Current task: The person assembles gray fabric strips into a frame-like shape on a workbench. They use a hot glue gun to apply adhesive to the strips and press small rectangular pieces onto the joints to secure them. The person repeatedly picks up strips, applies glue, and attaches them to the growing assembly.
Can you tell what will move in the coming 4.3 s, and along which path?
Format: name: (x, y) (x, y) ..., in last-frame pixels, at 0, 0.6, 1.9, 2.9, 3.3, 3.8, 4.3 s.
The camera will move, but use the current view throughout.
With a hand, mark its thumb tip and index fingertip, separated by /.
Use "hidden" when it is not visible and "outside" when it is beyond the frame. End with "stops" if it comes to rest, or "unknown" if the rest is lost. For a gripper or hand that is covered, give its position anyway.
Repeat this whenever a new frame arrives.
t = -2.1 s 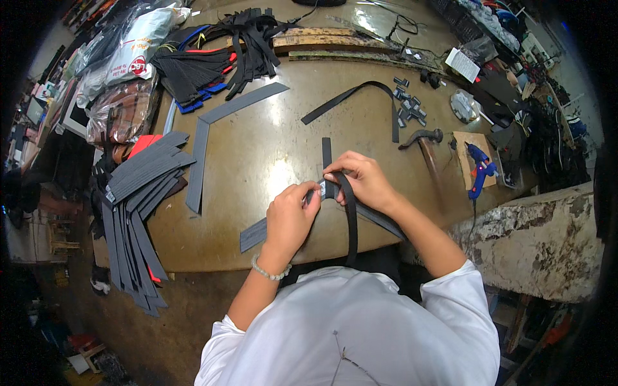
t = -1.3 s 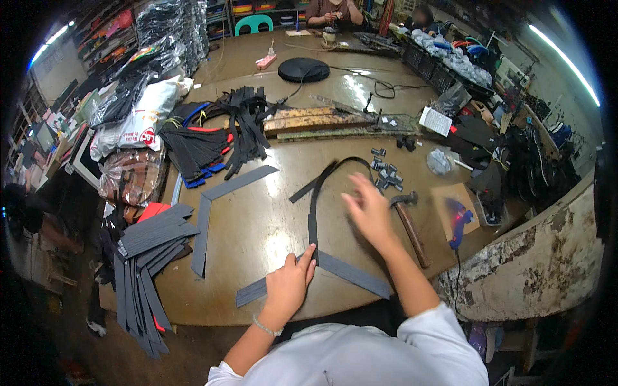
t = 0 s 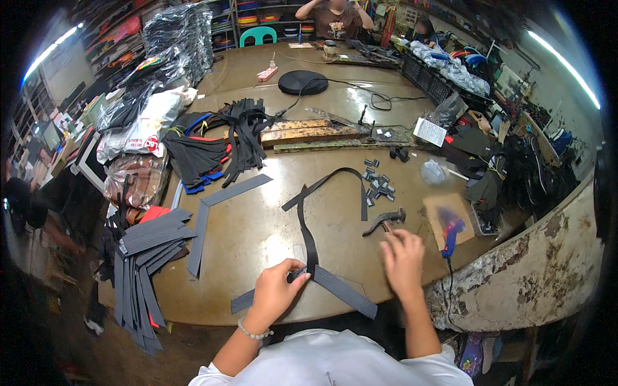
gray V-shaped strip with attached black strap: (311, 271) (313, 285) (111, 241) hidden hidden hidden hidden
long black strap: (340, 170) (340, 170) (340, 170) (321, 199) (297, 251) (286, 240) (286, 246)
left hand: (309, 276)/(301, 263) (308, 290)/(301, 284) (117, 236)/(108, 231) (295, 252)/(292, 259) (300, 309)/(292, 310) (300, 320)/(297, 305) (299, 322)/(295, 307)
right hand: (375, 249)/(384, 239) (314, 278)/(321, 280) (360, 253)/(350, 255) (310, 261)/(296, 262) (292, 210)/(291, 210) (283, 189)/(291, 182) (463, 233)/(480, 231)

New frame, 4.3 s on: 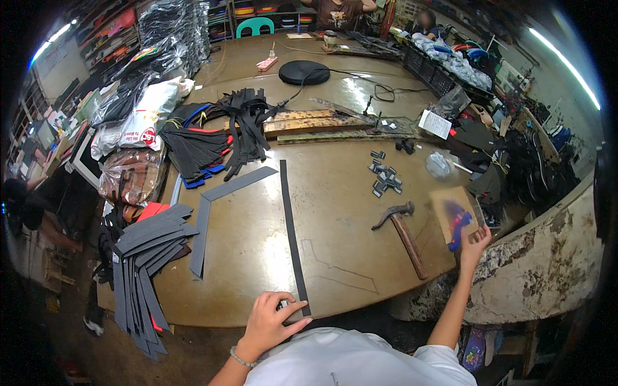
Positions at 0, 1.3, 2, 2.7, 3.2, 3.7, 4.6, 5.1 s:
gray V-shaped fabric strip: (207, 197) (207, 197) (207, 197) (207, 197) (203, 198) (220, 183) (294, 252) (293, 252)
blue hot glue gun: (458, 222) (470, 215) (329, 250) (314, 252) (470, 206) (466, 209) (456, 216) (456, 216)
left hand: (308, 320)/(304, 304) (307, 321)/(305, 304) (306, 321)/(303, 305) (307, 321)/(304, 304) (211, 202)/(196, 202) (207, 198)/(199, 183) (308, 320)/(305, 311) (293, 290)/(291, 281)
right hand: (468, 226)/(484, 225) (470, 213)/(484, 211) (338, 260)/(342, 233) (336, 254)/(322, 237) (466, 210)/(477, 211) (377, 222)/(392, 186) (303, 255)/(304, 244) (300, 261)/(294, 249)

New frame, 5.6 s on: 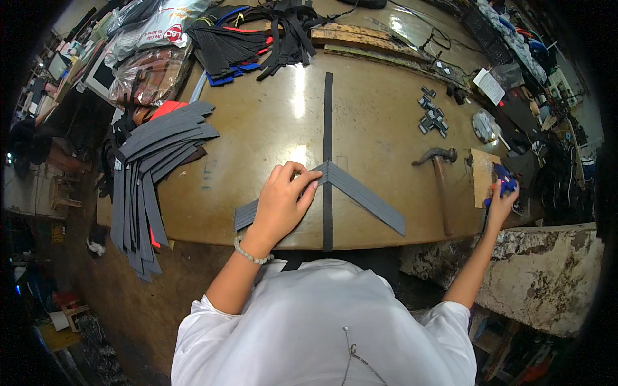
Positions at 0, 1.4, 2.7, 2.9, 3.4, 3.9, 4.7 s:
small rectangular label: hidden hidden (330, 190) (325, 188) (298, 182) (318, 178) (322, 177)
left hand: (313, 187)/(317, 176) (308, 183)/(308, 171) (329, 199)/(323, 189) (319, 195)/(314, 189) (296, 182)/(290, 182) (315, 179)/(305, 177) (316, 179)/(318, 167)
right hand: (502, 176)/(515, 181) (494, 175)/(500, 182) (337, 198)/(342, 183) (339, 193)/(343, 181) (350, 191)/(353, 186) (350, 192)/(352, 186) (323, 250)/(314, 224)

